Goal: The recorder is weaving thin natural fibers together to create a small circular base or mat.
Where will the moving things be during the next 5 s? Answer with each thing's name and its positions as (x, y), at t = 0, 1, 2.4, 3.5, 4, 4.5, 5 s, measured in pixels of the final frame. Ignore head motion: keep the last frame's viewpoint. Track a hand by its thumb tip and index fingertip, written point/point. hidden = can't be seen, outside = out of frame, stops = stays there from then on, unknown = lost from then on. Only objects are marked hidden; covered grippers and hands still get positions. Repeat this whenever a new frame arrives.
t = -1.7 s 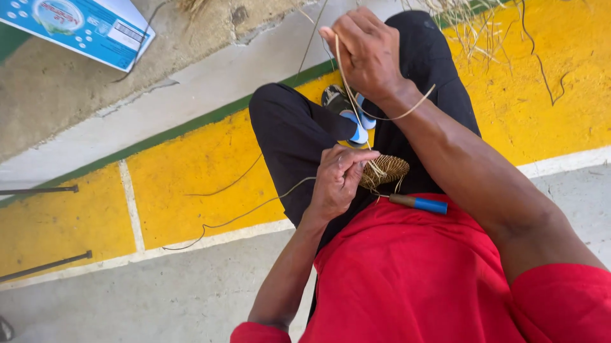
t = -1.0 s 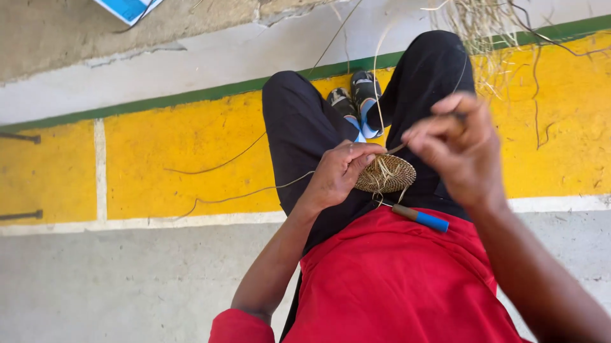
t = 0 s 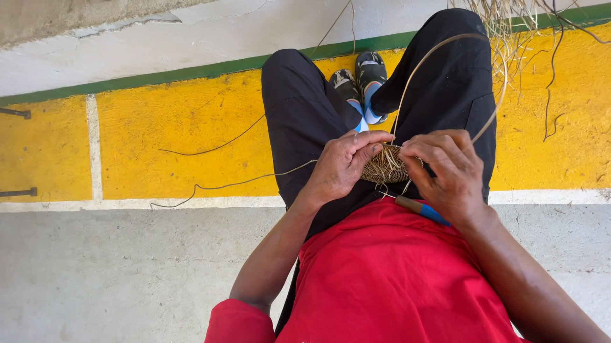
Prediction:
small oval woven fiber mat: (386, 165) (383, 175) (387, 184) (391, 171) (400, 168) (393, 168) (387, 169)
long pale weaving fiber strand: (458, 37) (462, 99) (434, 240) (475, 130) (430, 99) (438, 59) (460, 56)
left hand: (379, 145)/(391, 134) (380, 164)/(392, 146) (388, 196)/(371, 191) (377, 155)/(382, 150) (386, 154)/(388, 150) (384, 150)/(393, 140) (391, 163)/(395, 141)
right hand: (405, 154)/(408, 149) (398, 170)/(399, 161) (397, 203)/(399, 190) (399, 124)/(393, 128) outside (494, 63)/(522, 59) (407, 166)/(409, 158)

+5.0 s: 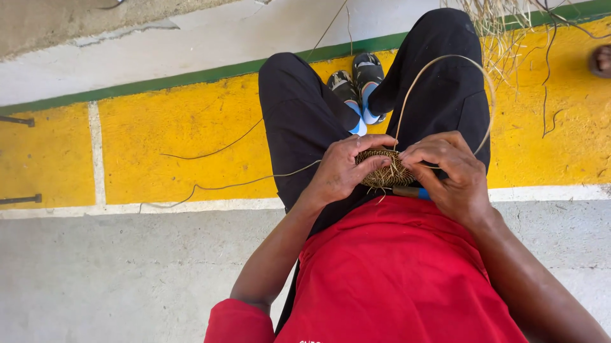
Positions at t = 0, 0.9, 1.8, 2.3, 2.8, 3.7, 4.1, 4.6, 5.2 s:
small oval woven fiber mat: (386, 169) (385, 171) (393, 167) (399, 171) (390, 173) (382, 172) (381, 173) (391, 175) (388, 172)
long pale weaving fiber strand: (453, 55) (440, 90) (475, 140) (384, 86) (398, 84) (427, 80) (427, 88) (400, 222) (388, 186)
left hand: (389, 163)/(393, 141) (383, 157)/(393, 140) (376, 151)/(388, 145) (380, 158)/(393, 153) (373, 155)/(385, 151) (372, 152)/(386, 142) (372, 155)/(386, 144) (374, 166)/(386, 156) (373, 158)/(384, 149)
right hand: (406, 165)/(407, 157) (401, 164)/(397, 156) (400, 136)/(392, 128) outside unknown

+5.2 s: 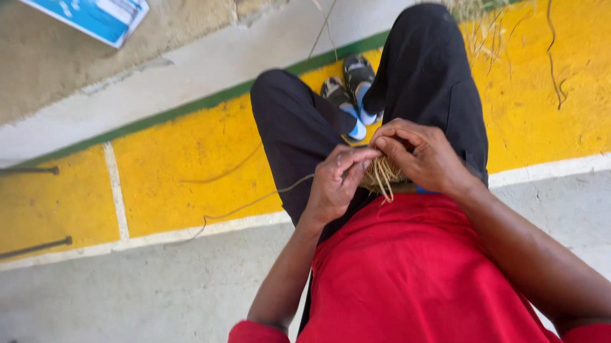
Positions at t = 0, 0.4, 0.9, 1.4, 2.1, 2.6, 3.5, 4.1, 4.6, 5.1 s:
long pale weaving fiber strand: (385, 186) (421, 54) (368, 139) (434, 61) (405, 80) (402, 126) (435, 114) (357, 115) (351, 18) (389, 97)
right hand: (379, 140)/(376, 139) (370, 95)/(360, 89) (352, 84)/(367, 90) (530, 76)/(516, 37) (391, 158)/(395, 148) (384, 165)/(384, 155) (381, 135)/(373, 123) outside/(300, 1) (389, 145)/(398, 125) (385, 165)/(385, 156)

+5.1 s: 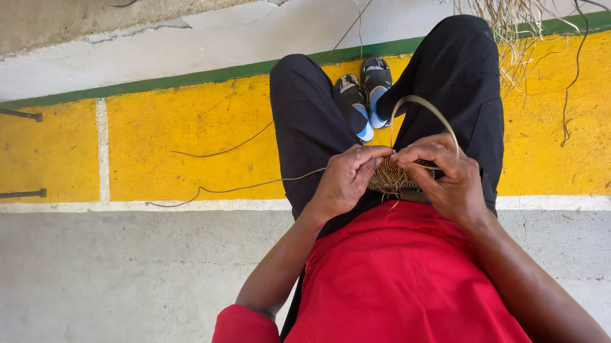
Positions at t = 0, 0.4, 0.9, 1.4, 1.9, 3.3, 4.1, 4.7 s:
small oval woven fiber mat: (390, 175) (387, 180) (410, 189) (412, 189) (385, 191) (379, 189) (382, 189) (383, 186)
long pale weaving fiber strand: (420, 100) (423, 164) (433, 245) (403, 146) (425, 192) (415, 180) (421, 181) (428, 173)
left hand: (380, 159)/(390, 150) (383, 161)/(393, 144) (391, 193)/(408, 181) (387, 195)/(403, 181) (365, 211)/(362, 196) (374, 194)/(355, 200) (387, 201)/(370, 199) (383, 203)/(377, 194)
right hand: (402, 167)/(404, 159) (399, 173)/(396, 162) (399, 178)/(387, 170) (439, 148)/(443, 134) (404, 213)/(407, 202) (400, 199)/(401, 191) (401, 198)/(403, 190) (405, 198)/(408, 185)

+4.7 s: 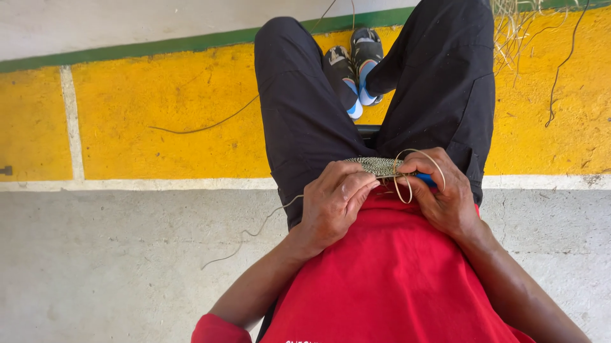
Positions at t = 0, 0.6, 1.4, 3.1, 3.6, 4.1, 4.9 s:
small oval woven fiber mat: (377, 168) (394, 170) (401, 160) (396, 153) (394, 153) stops
long pale weaving fiber strand: (425, 154) (423, 138) (416, 108) hidden (432, 70) (467, 61) (466, 67)
left hand: (377, 186)/(372, 177) (385, 177)/(386, 167) (390, 156)/(392, 147) (378, 134)/(385, 122) (385, 131)/(395, 125) stops
right hand: (399, 180)/(403, 167) (404, 177)/(408, 167) (407, 137)/(408, 134) unknown

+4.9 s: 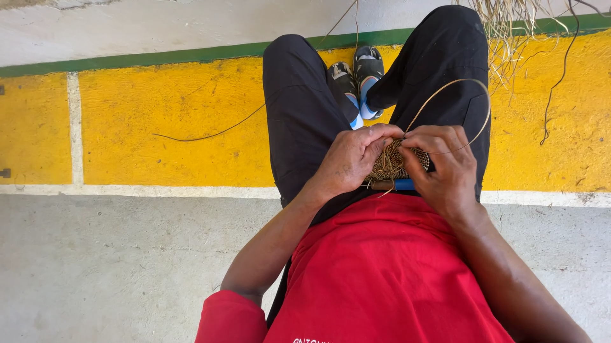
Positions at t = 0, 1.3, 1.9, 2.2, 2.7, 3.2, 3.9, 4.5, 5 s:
small oval woven fiber mat: (392, 160) (391, 161) (390, 160) (390, 165) (386, 175) (396, 178) (393, 161) stops
long pale weaving fiber strand: (465, 80) (469, 106) (468, 106) (468, 112) (423, 246) (393, 203) (399, 127) (420, 95) (387, 80)
left hand: (388, 138)/(400, 130) (389, 139)/(401, 130) (387, 144)/(398, 132) (385, 148)/(398, 134) (375, 165)/(391, 150) (379, 173)/(393, 162) (382, 142)/(388, 139) (382, 144)/(394, 137) (382, 143)/(393, 136)
right hand: (406, 145)/(411, 141) (407, 152)/(409, 145) (402, 150)/(408, 145) (397, 154)/(406, 148) (402, 172)/(400, 158) (406, 111)/(404, 102) (397, 114)/(417, 126) (413, 118)/(406, 107) outside/(413, 14)

